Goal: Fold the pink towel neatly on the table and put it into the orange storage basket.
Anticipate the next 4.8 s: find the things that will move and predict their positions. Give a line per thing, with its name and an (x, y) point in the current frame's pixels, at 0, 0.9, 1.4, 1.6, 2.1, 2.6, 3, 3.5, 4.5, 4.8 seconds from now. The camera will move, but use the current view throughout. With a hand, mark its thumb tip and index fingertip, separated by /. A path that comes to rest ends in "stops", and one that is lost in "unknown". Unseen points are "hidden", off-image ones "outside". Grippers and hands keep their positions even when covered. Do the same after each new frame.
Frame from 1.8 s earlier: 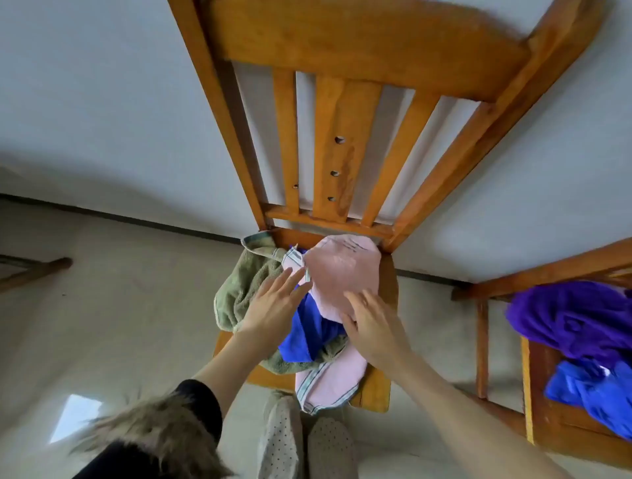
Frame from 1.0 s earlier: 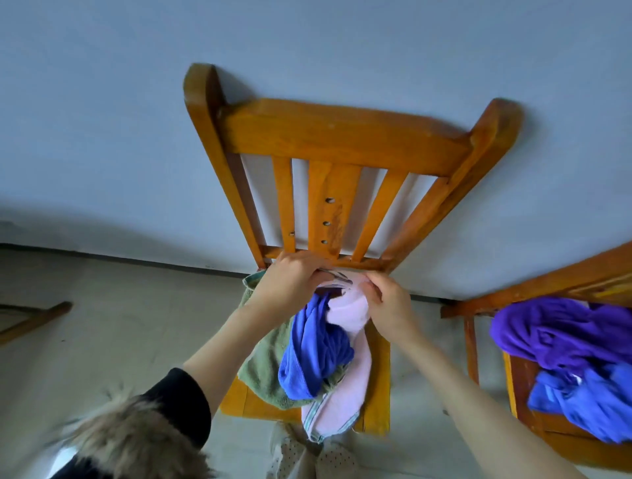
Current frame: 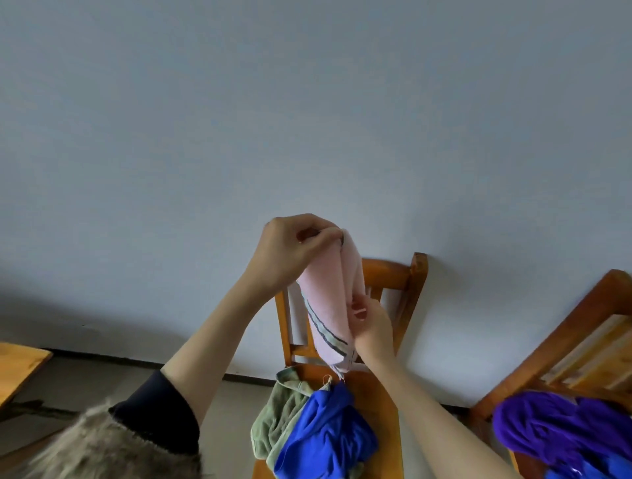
pink towel with striped border: (331, 296) (196, 420) outside outside outside outside outside outside outside outside
left hand: (334, 231)/(342, 233) (122, 404)/(104, 375) outside outside outside outside outside outside outside outside
right hand: (342, 306)/(346, 305) (127, 327)/(118, 346) outside outside outside outside outside outside outside outside

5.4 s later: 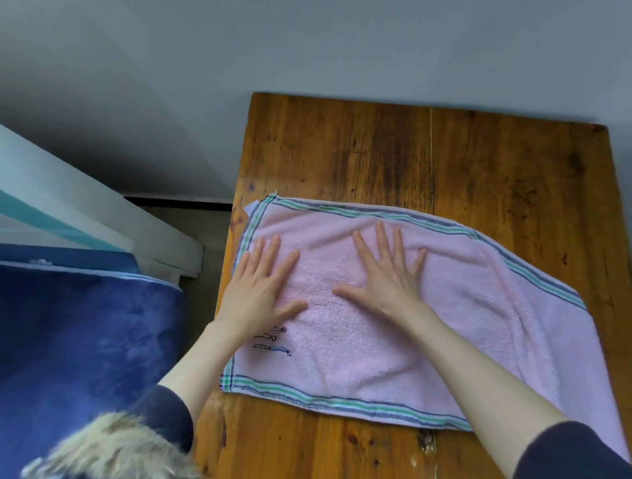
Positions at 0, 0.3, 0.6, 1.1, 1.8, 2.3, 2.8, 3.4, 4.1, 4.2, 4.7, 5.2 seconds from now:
pink towel with striped border: (415, 321) (408, 311) (408, 311) (401, 307) (417, 315) (418, 310) (420, 301) (428, 313) (400, 306) (404, 309) (439, 317) (353, 318)
left hand: (306, 300)/(294, 245) (299, 271)/(289, 236) (383, 307)/(381, 269) (457, 358)/(469, 309) (504, 332)/(504, 292) (549, 303)/(560, 258) (589, 311)/(593, 259) (586, 360)/(587, 355) (592, 373)/(577, 375) (606, 376)/(599, 381) (472, 335)/(481, 350) (248, 324)/(256, 333)
right hand: (332, 287)/(356, 228) (332, 269)/(350, 220) (471, 304)/(475, 283) (601, 354)/(599, 350) (593, 300)/(598, 296) outside outside (612, 327)/(623, 332) outside/(631, 265) outside (589, 213)/(586, 219) (342, 181)/(340, 190)

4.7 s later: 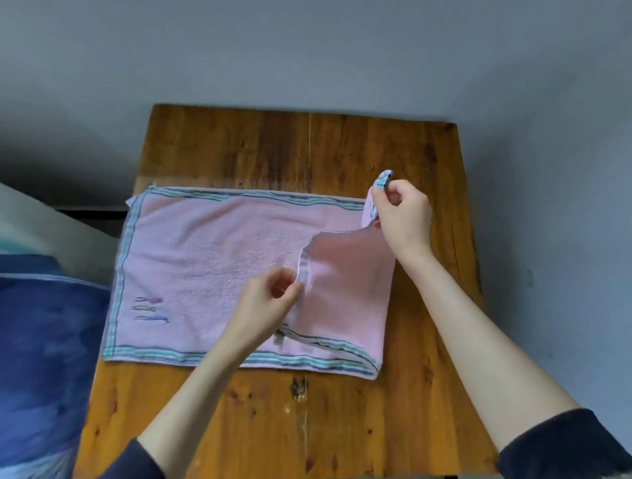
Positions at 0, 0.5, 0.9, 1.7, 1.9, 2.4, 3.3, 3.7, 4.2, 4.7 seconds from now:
pink towel with striped border: (286, 277) (191, 283) (224, 278) (314, 352) (317, 352) (315, 345) (316, 336) (317, 337) (315, 341) (311, 345)
left hand: (299, 284)/(299, 293) (105, 286)/(111, 292) (135, 303)/(132, 297) (257, 270)/(270, 252) (242, 257)/(248, 253) (238, 259)/(236, 265) (230, 248)/(225, 248) (233, 260)/(225, 260) (230, 258)/(225, 262) (218, 255)/(216, 259)
right hand: (376, 183)/(376, 187) (178, 166)/(182, 174) (241, 240)/(248, 212) (377, 339)/(383, 355) (395, 299)/(396, 303) (377, 265)/(379, 263) (372, 228)/(371, 228) (364, 245)/(368, 249) (353, 251)/(357, 258) (369, 244)/(372, 250)

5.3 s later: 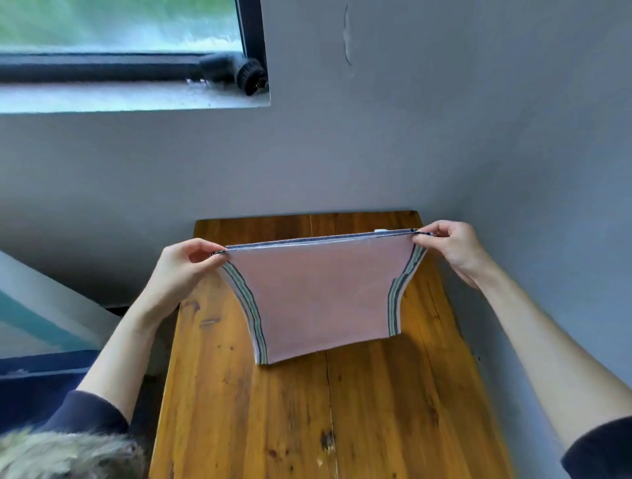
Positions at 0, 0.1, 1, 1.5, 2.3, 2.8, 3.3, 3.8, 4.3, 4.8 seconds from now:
pink towel with striped border: (324, 294) (320, 274) (300, 223) (306, 299) (317, 349) (318, 344) stops
left hand: (229, 254)/(228, 252) (218, 242)/(218, 240) (187, 168)/(194, 165) (219, 335)/(228, 333) (245, 318)/(246, 318) (253, 303)/(255, 305) (293, 334)/(291, 310) (287, 340)/(280, 314) (278, 328)/(278, 309) (249, 339)/(240, 341)
right hand: (410, 237)/(414, 238) (411, 224)/(418, 225) (403, 159)/(403, 157) (391, 318)/(391, 318) (384, 315)/(381, 316) (377, 303)/(375, 303) (335, 330)/(337, 311) (350, 338)/(361, 314) (350, 324)/(359, 302) (300, 348)/(309, 323)

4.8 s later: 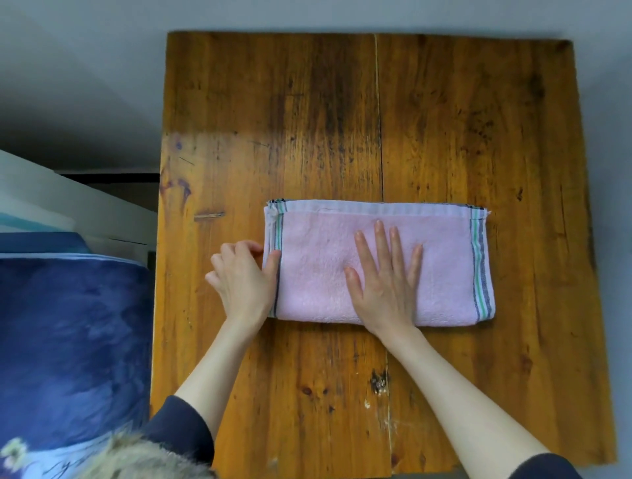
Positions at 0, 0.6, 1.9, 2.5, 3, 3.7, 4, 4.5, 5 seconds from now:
pink towel with striped border: (378, 264) (327, 241) (387, 249) (396, 247) (390, 248) (390, 248) (390, 248) (387, 248) (375, 288)
left hand: (271, 247)/(257, 248) (228, 201)/(226, 200) (441, 249)/(433, 237) (390, 251)/(387, 219) (399, 257)/(390, 224) (390, 234)/(386, 198) (391, 233)/(389, 199) (357, 237)/(338, 217) (344, 286)/(329, 265)
right hand: (349, 267)/(363, 230) (331, 238)/(343, 202) (454, 268)/(434, 261) (434, 244)/(439, 257) (445, 246)/(451, 216) (412, 237)/(422, 203) (415, 240)/(424, 204) (426, 248)/(431, 250) (409, 283)/(415, 272)

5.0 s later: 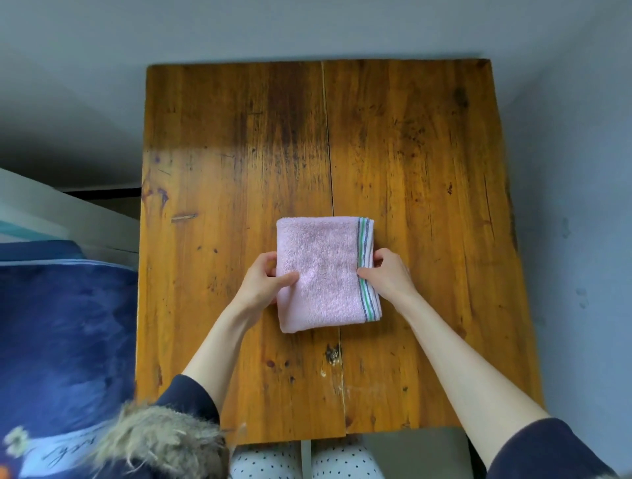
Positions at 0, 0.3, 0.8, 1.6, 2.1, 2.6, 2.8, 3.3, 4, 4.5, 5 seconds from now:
pink towel with striped border: (327, 273) (327, 284) (252, 331) outside outside outside outside outside stops
left hand: (297, 271)/(287, 255) (295, 287)/(282, 269) (217, 354)/(195, 334) outside outside outside outside outside outside outside outside
right hand: (356, 267)/(363, 259) (361, 272)/(361, 259) (283, 302)/(275, 287) outside outside outside outside outside outside outside outside

